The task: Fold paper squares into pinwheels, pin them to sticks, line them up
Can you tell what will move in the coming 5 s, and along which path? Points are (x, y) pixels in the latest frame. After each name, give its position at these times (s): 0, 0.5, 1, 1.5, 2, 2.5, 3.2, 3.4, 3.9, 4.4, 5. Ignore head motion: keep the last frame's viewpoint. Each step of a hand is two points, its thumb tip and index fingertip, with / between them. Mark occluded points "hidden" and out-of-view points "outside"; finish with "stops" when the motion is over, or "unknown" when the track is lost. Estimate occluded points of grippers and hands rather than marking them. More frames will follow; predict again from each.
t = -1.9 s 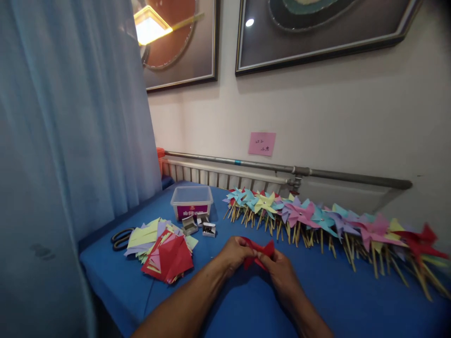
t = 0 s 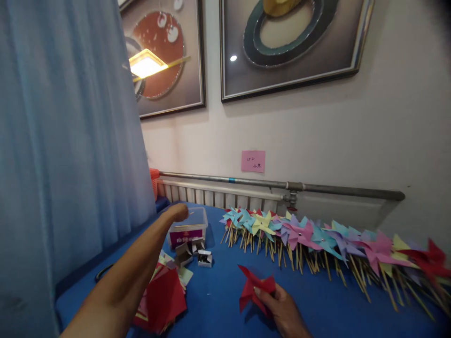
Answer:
red paper pinwheel: (255, 286) (272, 285) (264, 290) (266, 285) (268, 285) (265, 285) (266, 285) (264, 285) (271, 282) (268, 283) (256, 291)
wooden stick: hidden (225, 260) (234, 272) (237, 274) (237, 275) (238, 276) (230, 277) (233, 273) (232, 271) (230, 274) (240, 283)
right hand: (253, 285)/(256, 285) (268, 285)/(270, 280) (262, 287)/(266, 286) (265, 285)/(269, 285) (265, 286)/(270, 285) (264, 287)/(268, 286) (265, 288)/(270, 288) (263, 287)/(267, 285) (268, 282)/(272, 282) (265, 285)/(270, 282) (255, 290)/(255, 281)

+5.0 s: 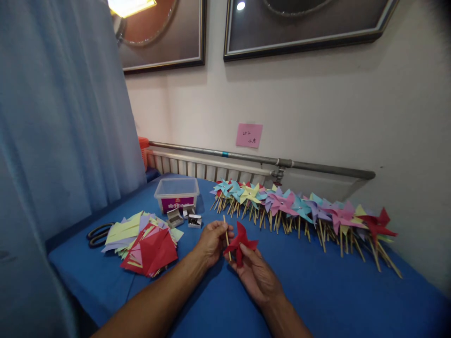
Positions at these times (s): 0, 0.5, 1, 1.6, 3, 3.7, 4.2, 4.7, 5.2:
red paper pinwheel: (240, 243) (254, 238) (262, 235) (256, 236) (247, 238) stops
wooden stick: (227, 238) (239, 243) (231, 236) (229, 233) (227, 229) hidden hidden (225, 229) hidden
left hand: (230, 222)/(227, 227) (235, 241)/(244, 242) (229, 237)/(232, 239) (229, 233)/(229, 237) (232, 226)/(233, 230) (232, 232)/(230, 239) (228, 230)/(230, 235) (228, 230)/(230, 233) unknown
right hand: (240, 242)/(240, 236) (252, 237)/(255, 236) (259, 233)/(264, 234) (255, 237)/(257, 236) (246, 238)/(247, 236) stops

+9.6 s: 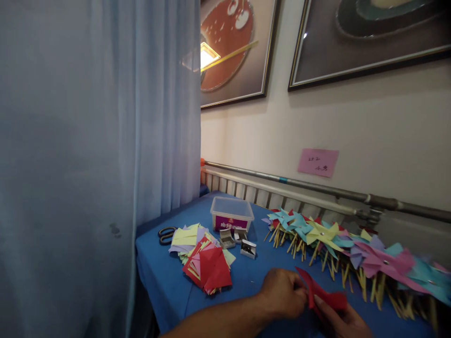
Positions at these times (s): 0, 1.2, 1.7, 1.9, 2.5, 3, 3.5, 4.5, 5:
red paper pinwheel: (317, 292) (323, 296) (346, 301) (352, 305) (356, 306) (322, 273) (314, 229) stops
wooden stick: hidden hidden (306, 294) (305, 293) (307, 296) (293, 282) (299, 245) hidden hidden
left hand: (303, 293)/(310, 297) (304, 296)/(309, 305) (300, 292)/(304, 297) (297, 291)/(301, 294) (294, 291)/(296, 296) (284, 282)/(288, 286) (295, 252)/(299, 255) (200, 264)/(200, 260) (207, 253)/(206, 258)
right hand: (311, 294)/(313, 293) (314, 292)/(311, 287) (335, 295)/(336, 296) (341, 296)/(341, 298) (346, 297)/(344, 298) (334, 298)/(329, 314) (317, 297)/(315, 312) (313, 295)/(312, 305) (311, 296)/(310, 306)

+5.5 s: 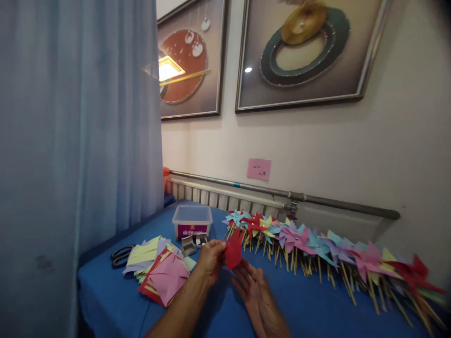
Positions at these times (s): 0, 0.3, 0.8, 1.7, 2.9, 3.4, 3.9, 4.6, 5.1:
red paper square: (221, 269) (248, 269) (260, 275) (259, 273) (254, 273) (256, 272) (250, 275) (252, 273) (244, 273)
right hand: (259, 265)/(241, 259) (262, 264)/(247, 259) (263, 275)/(263, 269) (259, 270)/(258, 267) (250, 273)/(250, 267) (256, 270)/(256, 269) (249, 273)/(249, 270) (253, 272)/(255, 271) (256, 268)/(248, 267)

